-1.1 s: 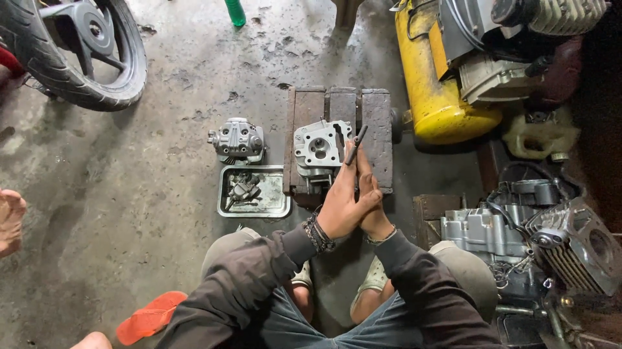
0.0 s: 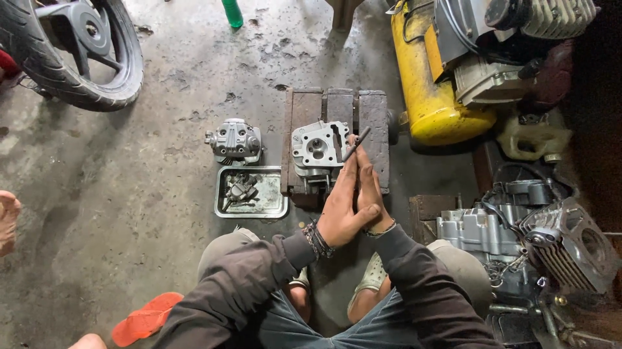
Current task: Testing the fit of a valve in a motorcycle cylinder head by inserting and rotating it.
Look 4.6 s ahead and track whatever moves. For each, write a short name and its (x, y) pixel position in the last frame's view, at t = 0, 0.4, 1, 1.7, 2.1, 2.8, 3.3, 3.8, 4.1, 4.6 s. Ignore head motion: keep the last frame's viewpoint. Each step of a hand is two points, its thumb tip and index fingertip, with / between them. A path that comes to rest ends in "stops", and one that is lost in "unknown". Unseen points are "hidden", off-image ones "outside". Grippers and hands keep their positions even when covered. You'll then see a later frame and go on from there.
left hand: (382, 211)/(355, 153) (374, 194)/(348, 139) (366, 214)/(351, 139) (343, 188)/(348, 130) (344, 190)/(351, 139) (344, 189)/(349, 133) (342, 199)/(351, 144) (341, 189)/(351, 135) (338, 184)/(353, 135) (337, 175)/(352, 133)
right hand: (371, 164)/(352, 137) (349, 170)/(358, 146) (358, 168)/(359, 139) (338, 186)/(350, 149) (344, 174)/(353, 144) (343, 184)/(351, 150) (349, 172)/(353, 145) (336, 185)/(350, 152) (356, 177)/(358, 150) (364, 159)/(352, 141)

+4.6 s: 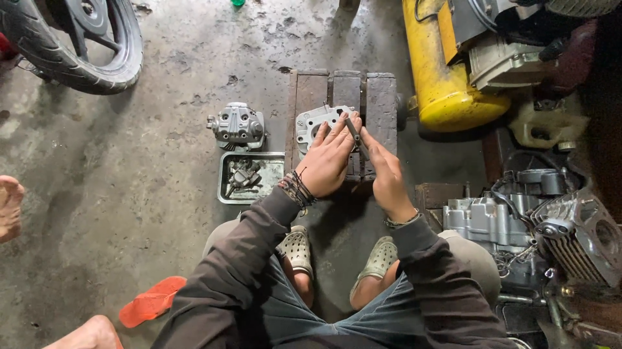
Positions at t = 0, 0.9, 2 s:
left hand: (342, 163)/(359, 119) (343, 177)/(356, 125) (342, 179)/(356, 131)
right hand: (371, 146)/(359, 127) (383, 141)/(360, 129) (383, 140)/(365, 134)

